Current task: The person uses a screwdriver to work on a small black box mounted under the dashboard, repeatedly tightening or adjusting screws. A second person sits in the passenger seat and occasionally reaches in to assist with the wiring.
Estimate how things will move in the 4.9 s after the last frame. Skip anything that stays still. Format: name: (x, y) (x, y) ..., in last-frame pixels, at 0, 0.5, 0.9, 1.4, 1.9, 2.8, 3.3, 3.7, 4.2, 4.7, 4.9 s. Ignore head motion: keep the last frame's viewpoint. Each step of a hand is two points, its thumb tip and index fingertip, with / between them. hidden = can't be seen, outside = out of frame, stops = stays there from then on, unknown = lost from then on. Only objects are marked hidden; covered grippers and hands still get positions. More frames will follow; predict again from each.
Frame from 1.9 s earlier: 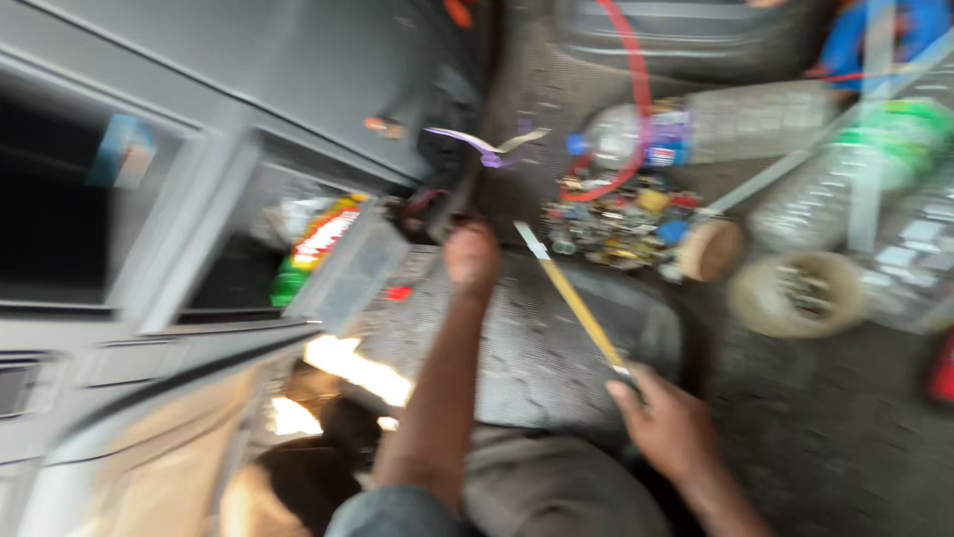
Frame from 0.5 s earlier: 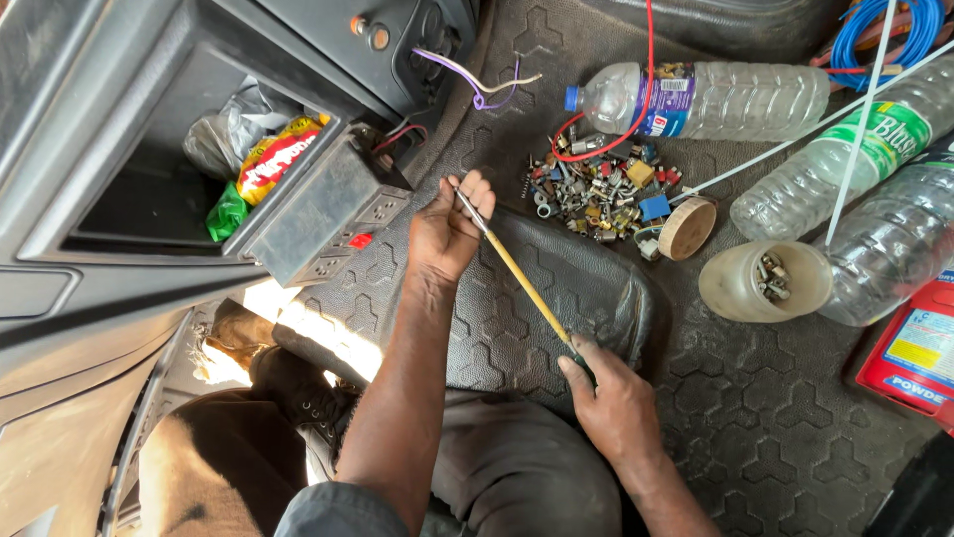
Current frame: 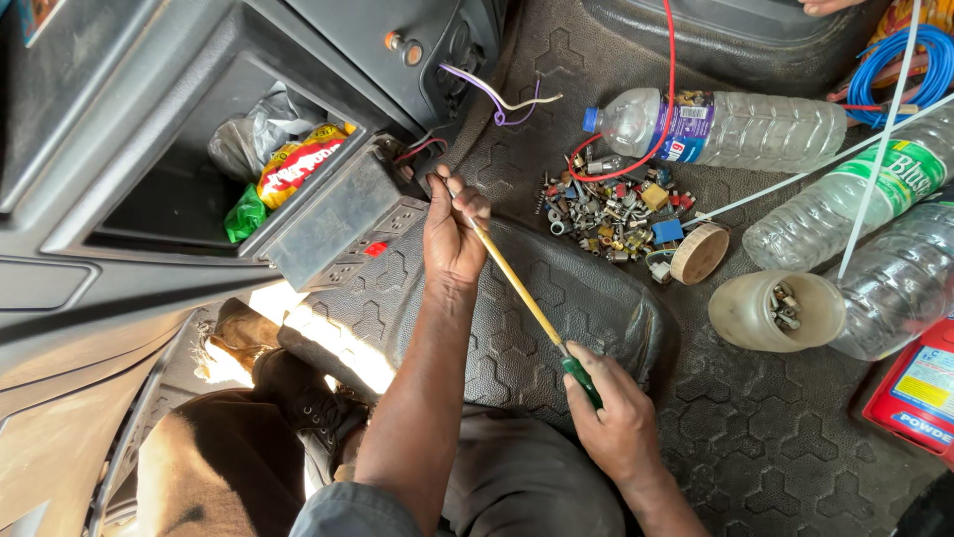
long screwdriver with yellow shaft and green handle: (528, 300) (539, 290) (536, 290) (538, 292) (534, 290) (540, 293) (539, 285) (544, 297) (543, 284) (587, 331) (666, 360)
left hand: (430, 181)/(441, 171) (435, 189)/(445, 174) (446, 196)/(447, 178) (430, 194)/(438, 179) (433, 195)/(432, 181) (450, 211)/(457, 207) (448, 200)/(468, 220) (447, 203)/(466, 223) (454, 206)/(466, 215) (438, 188)/(444, 167) (433, 183)/(439, 165)
right hand: (566, 376)/(572, 341) (587, 364)/(587, 330) (580, 363)/(581, 330) (579, 357)/(580, 326) (578, 355)/(579, 320) (605, 366)/(594, 340) (583, 355)/(581, 323) (606, 349)/(593, 329) (586, 350)/(585, 319) (628, 411)/(639, 387) (682, 444)/(696, 425)

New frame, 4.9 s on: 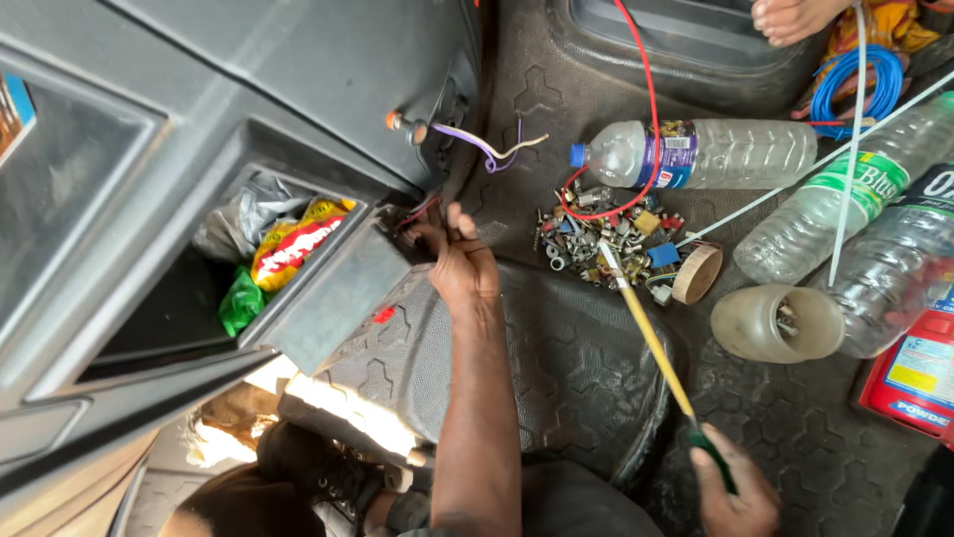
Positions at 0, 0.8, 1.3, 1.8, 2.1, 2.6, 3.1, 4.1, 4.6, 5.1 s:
long screwdriver with yellow shaft and green handle: (665, 367) (644, 377) (454, 399) (480, 377) (482, 374) (485, 364) (484, 368) (483, 346) (471, 348) (469, 349)
left hand: (417, 223)/(419, 203) (465, 268)/(484, 269) (349, 310)/(362, 302) (375, 262)/(400, 262) (380, 263)/(407, 262) (385, 253)/(412, 254) (384, 260)/(407, 262) (389, 250)/(401, 251) (380, 258)/(388, 257) (379, 252)/(393, 255)
right hand: (693, 449)/(703, 428) (683, 465)/(695, 435) (517, 472)/(516, 430) (529, 451)/(531, 416) (529, 442)/(532, 408) (531, 432)/(534, 399) (538, 429)/(537, 399) (525, 406)/(530, 387) (512, 409)/(518, 390) (508, 415)/(518, 395)

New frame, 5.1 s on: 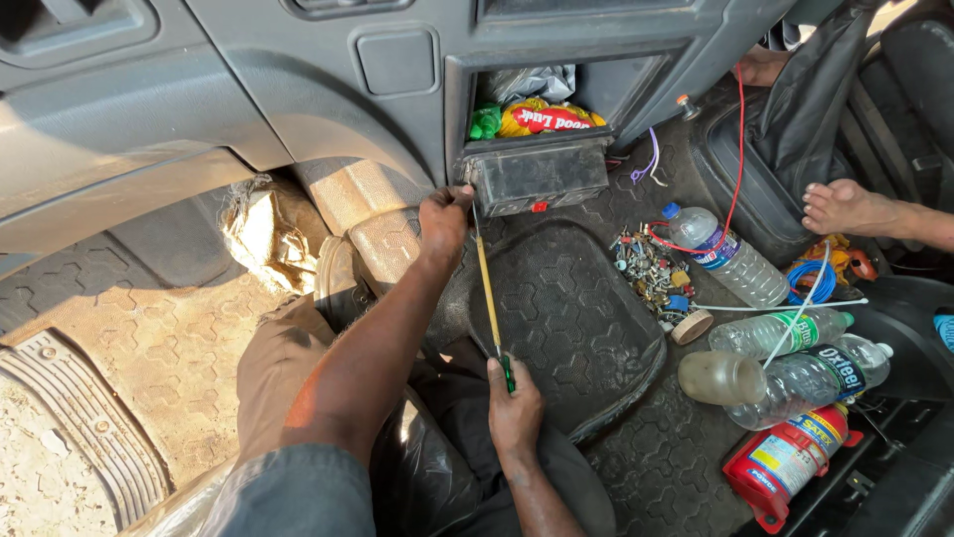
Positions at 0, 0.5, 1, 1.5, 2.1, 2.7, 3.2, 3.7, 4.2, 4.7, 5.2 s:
long screwdriver with yellow shaft and green handle: (489, 295) (494, 298) (495, 293) (487, 294) (493, 298) (496, 301) (494, 299) (484, 294) (488, 299) (479, 301) (469, 301)
left hand: (471, 183)/(476, 193) (470, 180)/(474, 189) (468, 179)/(474, 189) (468, 199)/(462, 185) (473, 198)/(465, 177) (472, 190)/(467, 172) (471, 190)/(467, 174) (464, 195)/(458, 173) (464, 195)/(460, 177) (457, 193)/(452, 174) (450, 199)/(445, 177)
right hand: (493, 360)/(500, 353) (496, 363)/(504, 355) (496, 360)/(512, 341) (497, 357)/(494, 340) (503, 363)/(512, 340) (501, 367)/(512, 344) (501, 361)/(509, 339) (509, 351)/(493, 338) (512, 350)/(495, 338) (502, 350)/(485, 335) (496, 358)/(479, 348)

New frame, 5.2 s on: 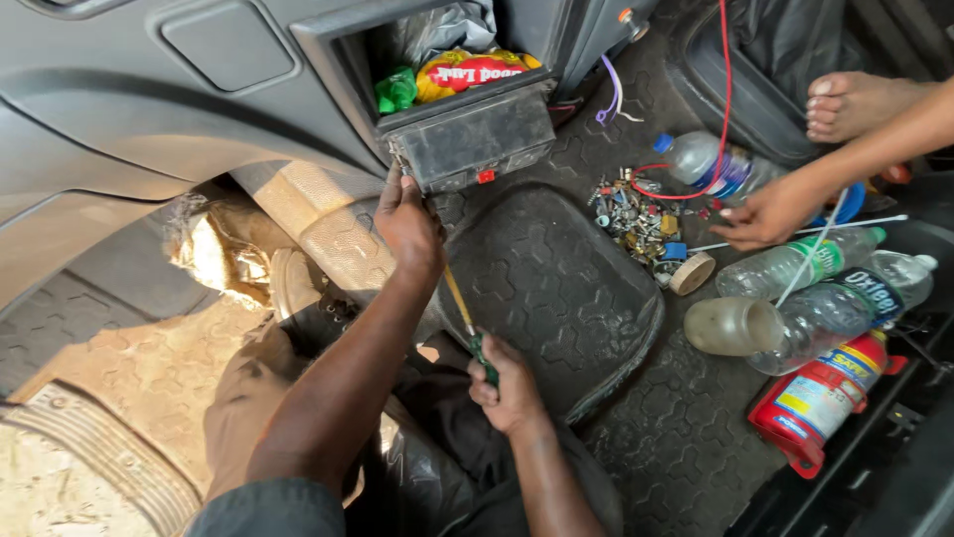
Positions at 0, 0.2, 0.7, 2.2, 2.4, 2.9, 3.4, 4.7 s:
left hand: (408, 180)/(401, 156) (411, 175)/(403, 148) (412, 182)/(402, 157) (418, 178)/(410, 155) (419, 177)/(411, 153) (418, 176)/(407, 151) (424, 178)/(413, 158) (442, 196)/(435, 180)

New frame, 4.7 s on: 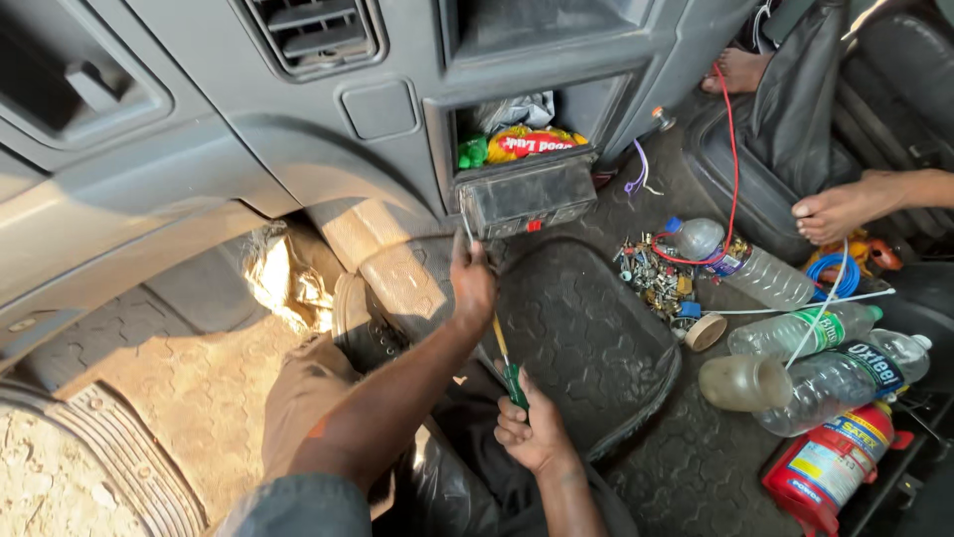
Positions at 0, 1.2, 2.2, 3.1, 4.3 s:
long screwdriver with yellow shaft and green handle: (496, 322) (484, 303) (488, 312) (492, 314) (483, 315)
left hand: (479, 245)/(474, 231) (481, 273)/(485, 274) (488, 256)/(492, 256) (484, 253)/(489, 258) (480, 263)/(486, 271)
right hand: (526, 374)/(504, 371) (513, 358)/(509, 353) (506, 357)/(469, 367) (513, 366)/(477, 371) (503, 375)/(482, 379)

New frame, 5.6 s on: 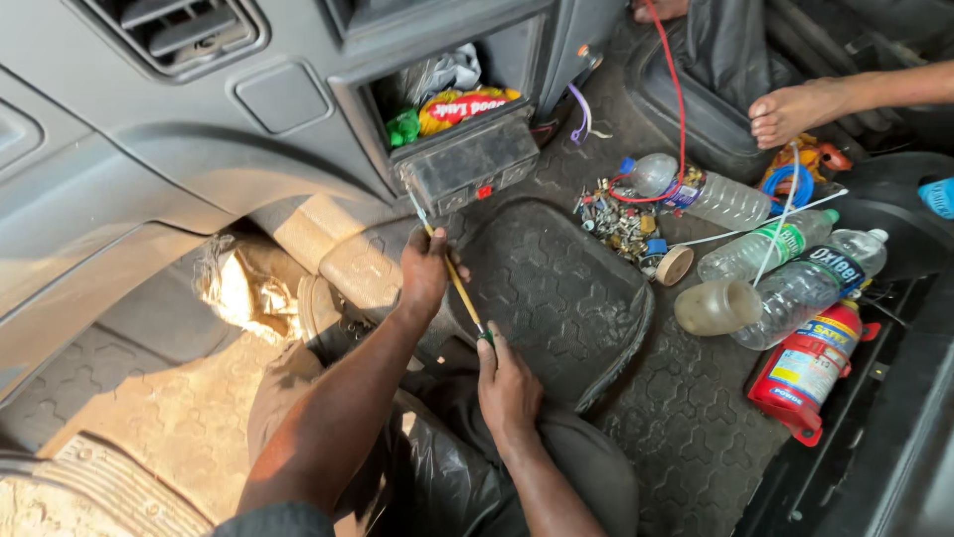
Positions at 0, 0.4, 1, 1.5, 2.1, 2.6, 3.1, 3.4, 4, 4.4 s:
long screwdriver with yellow shaft and green handle: (459, 286) (448, 286) (441, 283) (436, 284) (430, 283) (434, 287) (457, 291) (459, 288) (476, 293) (456, 300)
left hand: (438, 231)/(444, 240) (454, 261)/(456, 265) (477, 297)/(485, 307) (471, 384)/(494, 368) (470, 371)/(485, 360) (469, 377)/(477, 369) (455, 301)/(463, 283) (447, 253)/(455, 260) (468, 254)/(473, 264) (454, 259)/(456, 264)
right hand: (484, 345)/(483, 332) (494, 323)/(475, 329) (530, 336)/(505, 317) (522, 344)/(494, 324) (517, 346)/(486, 329) (513, 342)/(481, 326) (496, 318)/(488, 323) (477, 347)/(490, 319) (511, 338)/(490, 354) (486, 340)/(477, 332)

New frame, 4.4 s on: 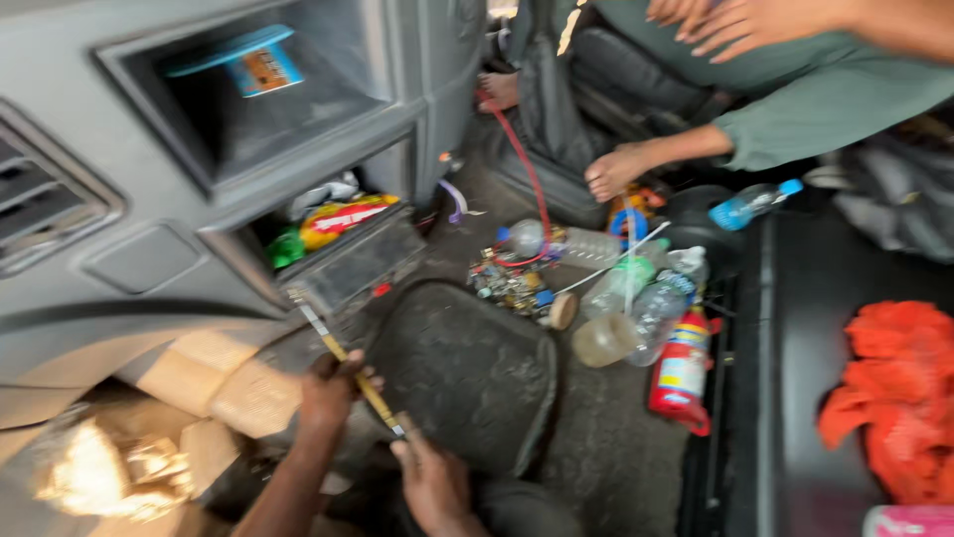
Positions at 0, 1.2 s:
left hand: (361, 352)/(363, 356) (342, 333)/(359, 336)
right hand: (412, 427)/(400, 421) (412, 418)/(389, 444)

